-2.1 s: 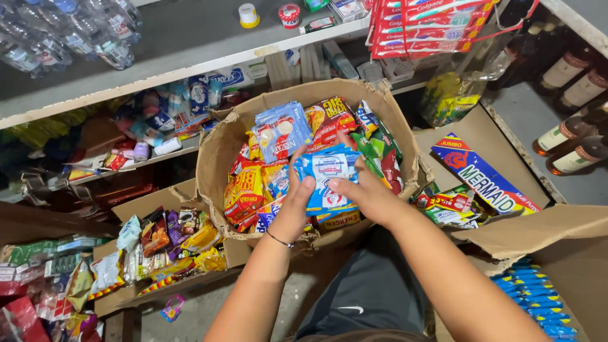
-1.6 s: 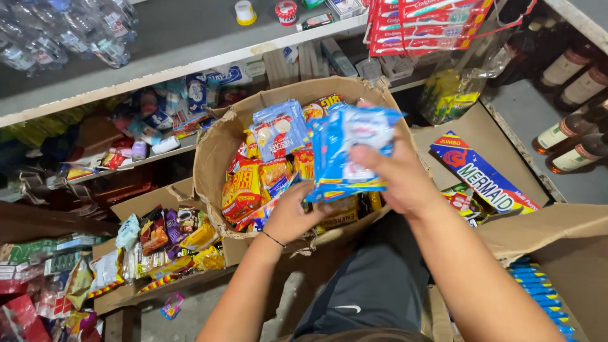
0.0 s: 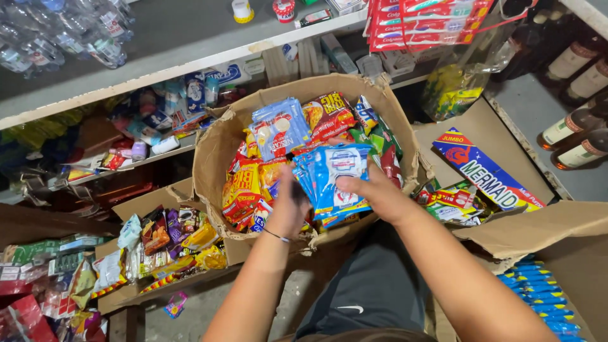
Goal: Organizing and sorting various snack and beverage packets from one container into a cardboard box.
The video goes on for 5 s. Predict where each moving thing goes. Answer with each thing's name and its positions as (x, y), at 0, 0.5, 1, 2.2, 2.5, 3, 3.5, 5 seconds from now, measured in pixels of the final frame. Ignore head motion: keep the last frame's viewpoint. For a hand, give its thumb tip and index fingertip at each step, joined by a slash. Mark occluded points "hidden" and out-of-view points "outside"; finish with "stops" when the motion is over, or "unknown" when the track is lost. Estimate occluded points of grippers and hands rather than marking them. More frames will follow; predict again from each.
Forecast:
stack of bright blue sachets: (334, 182) (420, 208) outside (554, 327) (543, 331) (540, 337) (556, 334) (566, 339)
left hand: (282, 163)/(307, 154) (392, 195)/(382, 149) outside (516, 302)/(533, 324) (504, 312)/(518, 329) (519, 305)/(515, 317) (544, 299)/(539, 314) (563, 318)/(541, 298)
right hand: (343, 180)/(335, 143) (411, 231)/(463, 171) outside (550, 321)/outside (555, 325)/outside outside outside outside

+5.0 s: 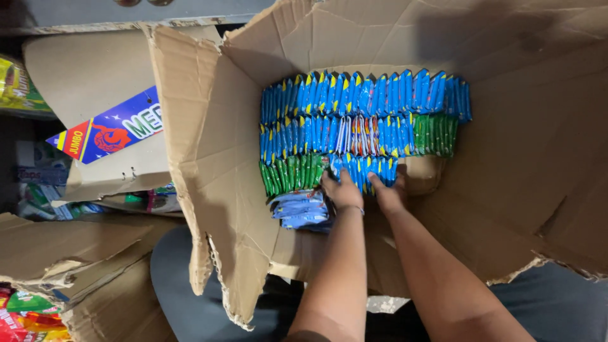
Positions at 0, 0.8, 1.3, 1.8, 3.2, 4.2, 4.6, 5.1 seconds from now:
stack of bright blue sachets: (362, 171) (351, 181) hidden hidden hidden hidden hidden hidden
left hand: (345, 171)/(326, 171) (340, 174)/(315, 184) (309, 250)/(316, 217) outside outside outside outside outside
right hand: (370, 176)/(387, 171) (355, 181)/(393, 170) (302, 207)/(307, 180) outside outside outside outside outside

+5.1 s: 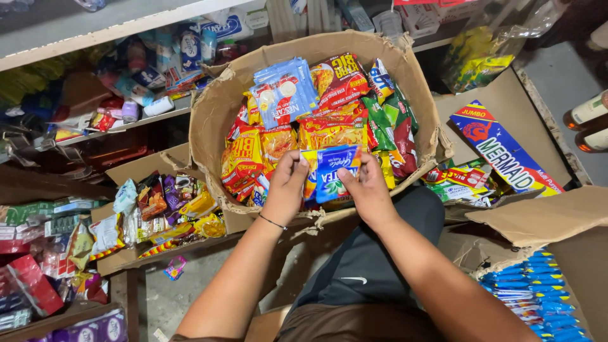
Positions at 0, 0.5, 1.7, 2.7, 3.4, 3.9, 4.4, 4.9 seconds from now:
blue Nestea apple tea packets: (331, 174) (365, 130) (346, 175) (391, 177) (603, 341) outside outside outside
left hand: (308, 161)/(310, 160) (328, 182)/(331, 171) (273, 184)/(274, 181) (408, 202)/(401, 157) outside outside outside outside
right hand: (340, 171)/(346, 156) (377, 126)/(373, 108) (348, 170)/(348, 152) (409, 179)/(440, 145) outside outside outside outside

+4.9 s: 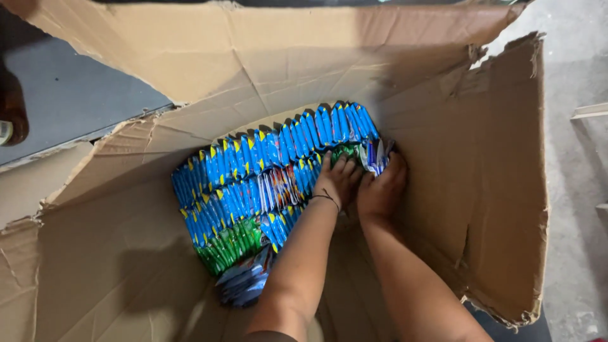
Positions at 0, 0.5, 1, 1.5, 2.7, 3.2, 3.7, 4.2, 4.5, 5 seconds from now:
blue Nestea apple tea packets: (376, 156) (368, 151) (370, 157) (360, 148) hidden hidden hidden hidden hidden hidden
left hand: (354, 183)/(361, 167) (347, 178)/(354, 159) (342, 181)/(357, 159) (336, 186)/(344, 161) outside outside unknown
right hand: (373, 173)/(394, 152) (357, 157)/(373, 137) (377, 173)/(369, 164) (382, 157)/(370, 155) outside outside outside unknown

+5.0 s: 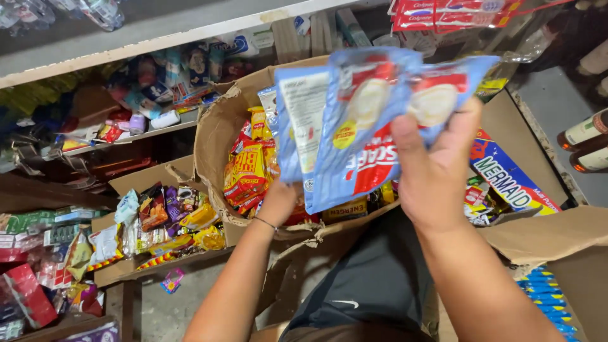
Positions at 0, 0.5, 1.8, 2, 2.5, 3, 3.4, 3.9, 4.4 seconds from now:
light blue Nescafe twin packs: (366, 128) (331, 168) (322, 171) (328, 157) (328, 163) (321, 181) (366, 137) (342, 183) (556, 298)
left hand: (311, 187)/(314, 172) (325, 188)/(303, 150) (308, 191)/(271, 126) (306, 213)/(293, 146) (261, 159)/(288, 138) (269, 197)/(279, 138) (310, 183)/(306, 165) (312, 193)/(306, 147) (514, 296)/(523, 211)
right hand: (398, 122)/(426, 101) (344, 167)/(363, 137) (341, 194)/(358, 112) (342, 172)/(348, 133) (346, 174)/(354, 135) (338, 187)/(345, 139) (393, 148)/(389, 95) (362, 183)/(370, 146) outside/(557, 271)

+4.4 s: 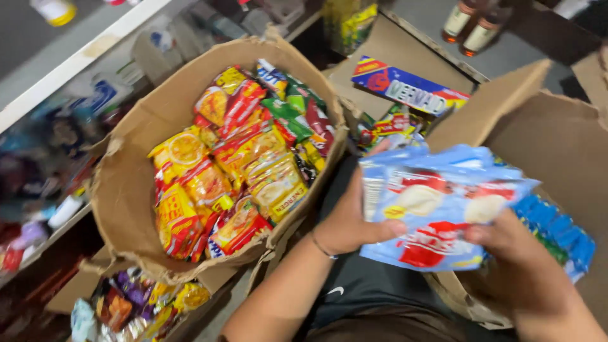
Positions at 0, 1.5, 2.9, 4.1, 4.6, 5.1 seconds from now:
light blue Nescafe twin packs: (439, 209) (474, 234) (465, 228) (437, 233) hidden hidden
yellow Energen sachets: (279, 190) (279, 190) (279, 190) (279, 190) (279, 190) (251, 165)
left hand: (402, 232)/(385, 146) (443, 221)/(448, 216) (436, 224)/(442, 204) (456, 218)/(473, 208) (292, 155)/(295, 147) (232, 159)/(229, 157)
right hand: (472, 236)/(439, 178) (462, 237)/(467, 218) (438, 229)/(448, 212) (439, 191)/(457, 180) (369, 155)/(372, 143) (246, 159)/(248, 143)

